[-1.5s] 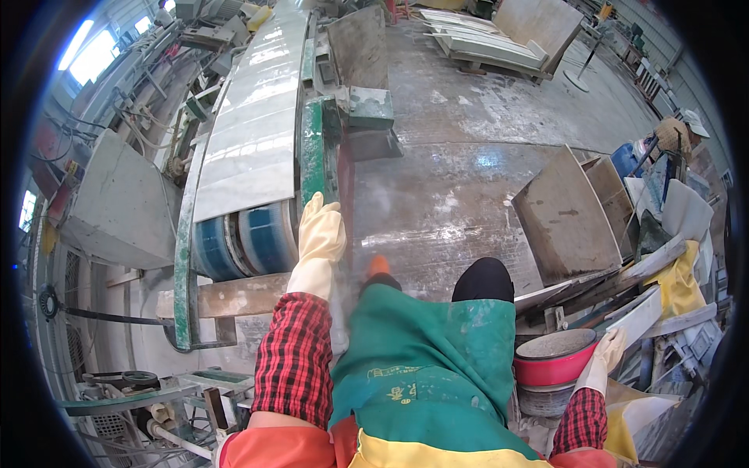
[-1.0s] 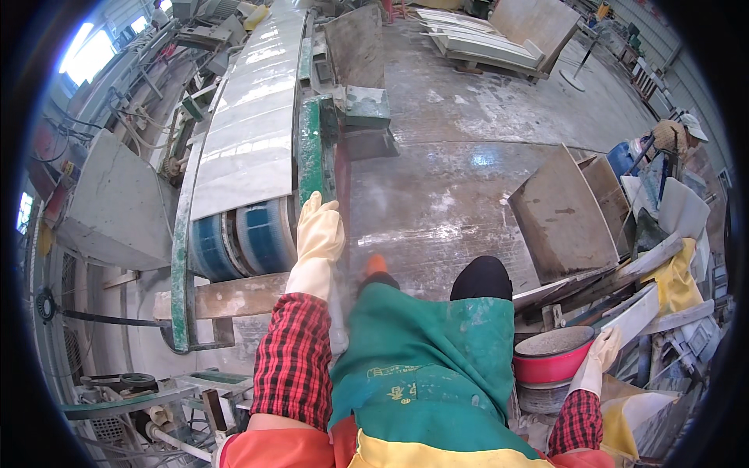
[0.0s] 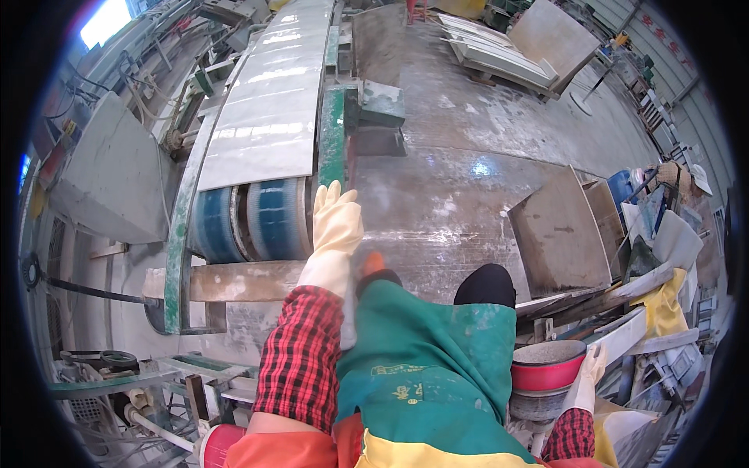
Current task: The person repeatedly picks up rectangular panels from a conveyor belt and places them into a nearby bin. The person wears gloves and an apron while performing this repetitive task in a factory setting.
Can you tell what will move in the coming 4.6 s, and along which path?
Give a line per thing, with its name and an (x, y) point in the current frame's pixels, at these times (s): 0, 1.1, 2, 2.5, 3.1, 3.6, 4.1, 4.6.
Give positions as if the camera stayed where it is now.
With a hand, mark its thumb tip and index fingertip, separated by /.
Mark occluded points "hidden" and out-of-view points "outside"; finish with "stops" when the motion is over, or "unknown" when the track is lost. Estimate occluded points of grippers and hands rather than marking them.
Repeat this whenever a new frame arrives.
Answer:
white rectangular stone tile: (618, 337) (632, 326) (415, 133) (250, 195) (251, 192) (253, 188) (261, 174) (261, 174)
left hand: (354, 210)/(355, 203) (355, 208)/(354, 208) (355, 171)/(353, 164) (229, 204)/(234, 202) (234, 194)/(244, 195) (230, 193)/(235, 201) (216, 200)/(236, 199) (343, 195)/(339, 169)
right hand: (595, 344)/(604, 345) (626, 330)/(622, 339) (457, 199)/(445, 148) (408, 190)/(394, 153) (590, 296)/(595, 288) (576, 300)/(579, 290) (595, 316)/(604, 309) (607, 340)/(614, 344)

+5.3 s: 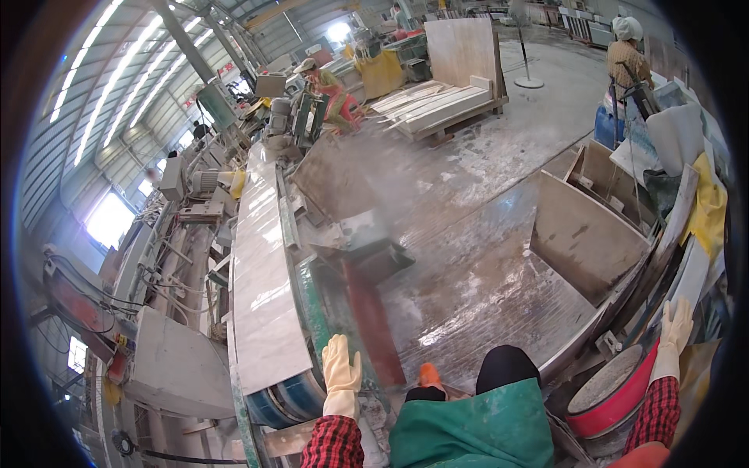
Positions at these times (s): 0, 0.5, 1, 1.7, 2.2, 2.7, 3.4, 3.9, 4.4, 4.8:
white rectangular stone tile: (688, 281) (688, 281) (688, 281) (688, 281) (688, 281) (688, 281) (690, 291) (673, 269) (344, 330) (283, 383)
left hand: (357, 354)/(342, 337) (360, 352)/(347, 337) (361, 351)/(349, 336) (361, 351)/(350, 337) (359, 353)/(352, 336) (363, 350)/(361, 349) (363, 352)/(359, 349) (368, 352)/(363, 351) (344, 347)/(359, 328) (280, 393)/(281, 385)
right hand: (672, 307)/(685, 298) (670, 309)/(681, 301) (668, 313)/(679, 306) (664, 319)/(676, 312) (662, 323)/(675, 316) (660, 325)/(674, 318) (665, 325)/(680, 323) (656, 305)/(672, 278) (412, 345)/(375, 320) (337, 369)/(312, 344)

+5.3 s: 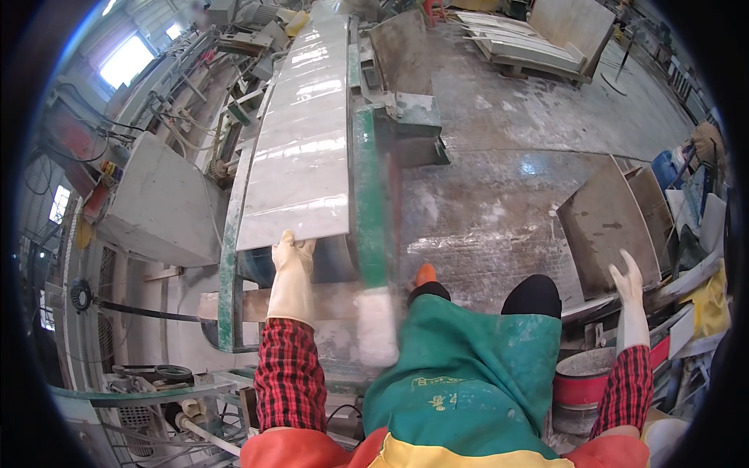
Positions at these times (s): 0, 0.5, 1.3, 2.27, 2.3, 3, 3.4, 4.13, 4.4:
white rectangular stone tile: (293, 227) (296, 226) (302, 209) stops
left hand: (287, 231)/(287, 226) (290, 228)/(299, 239) (398, 225)/(397, 199) (395, 231)/(394, 219) (394, 232)/(393, 220) (396, 232)/(393, 220) (397, 231)/(395, 219) stops
right hand: (614, 269)/(624, 251) (635, 323)/(645, 309) (660, 330)/(665, 330) (664, 334)/(671, 336) (664, 335)/(671, 336) (660, 337)/(666, 336) (659, 338)/(665, 337) (654, 341)/(662, 340) (653, 341)/(660, 339)

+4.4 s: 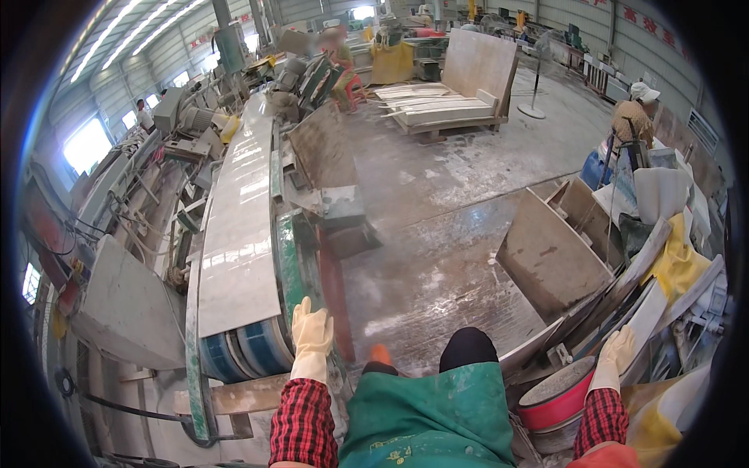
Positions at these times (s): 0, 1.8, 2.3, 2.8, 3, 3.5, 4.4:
white rectangular stone tile: (642, 318) (648, 327) (514, 232) (240, 322) (236, 333) (242, 331) (243, 329)
left hand: (329, 321)/(324, 311) (330, 314)/(329, 307) (362, 284)/(362, 277) (246, 330)/(248, 322) (234, 342)/(234, 336) (241, 337)/(243, 334) (237, 333)/(244, 330)
right hand: (619, 333)/(626, 327) (623, 343)/(638, 340) (535, 289)/(540, 250) (305, 338)/(274, 311) (340, 315)/(317, 288) (539, 282)/(546, 260) (554, 315)/(562, 294)

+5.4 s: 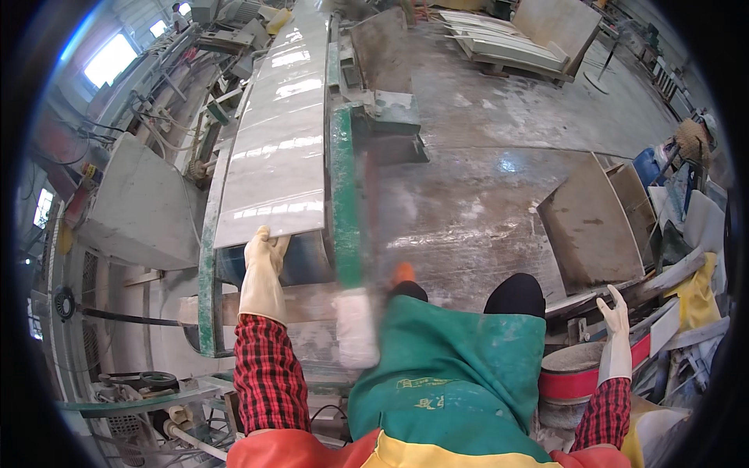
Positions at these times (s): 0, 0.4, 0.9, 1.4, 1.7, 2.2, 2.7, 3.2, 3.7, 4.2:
white rectangular stone tile: (269, 225) (271, 222) (271, 206) stops
left hand: (261, 224)/(270, 224) (261, 223)/(270, 234) (279, 226)/(276, 220) (364, 230)/(356, 204) (362, 231)/(357, 206) (372, 228)/(366, 207) (370, 234)/(366, 215) (362, 231)/(364, 209) (375, 226)/(373, 214) (373, 230)/(372, 214)
right hand: (598, 302)/(608, 285) (605, 310)/(615, 294) (645, 324)/(656, 324) (651, 322)/(650, 331) (648, 327)/(656, 329) unknown

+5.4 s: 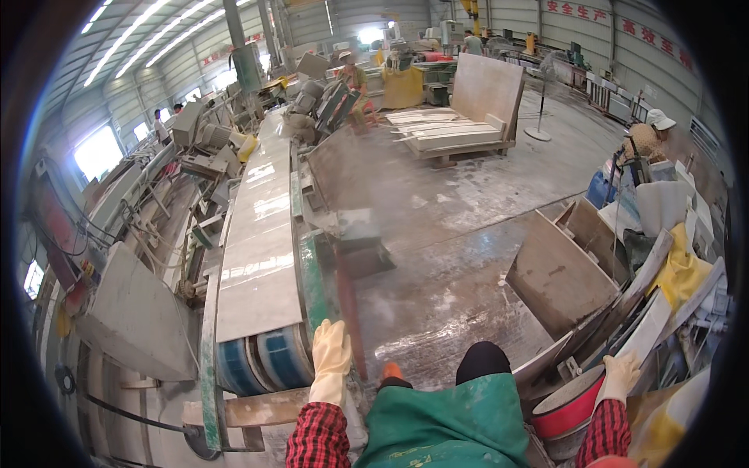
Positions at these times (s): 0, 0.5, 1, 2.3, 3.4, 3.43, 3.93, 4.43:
white rectangular stone tile: (644, 331) (652, 314) (530, 247) (262, 342) (265, 336) (262, 338) (261, 340) (242, 337)
left hand: (346, 336)/(343, 325) (342, 341)/(338, 330) (390, 313)/(392, 304) (256, 351)/(260, 349) (254, 344)/(259, 341) (252, 344)/(258, 341) (247, 345)/(253, 348) (249, 351)/(254, 350)
right hand: (615, 362)/(636, 351) (635, 327)/(637, 329) (539, 295)/(541, 258) (637, 343)/(647, 333) (630, 360)/(637, 350) (629, 359)/(636, 349) (625, 366)/(633, 356) (630, 335)/(643, 327)

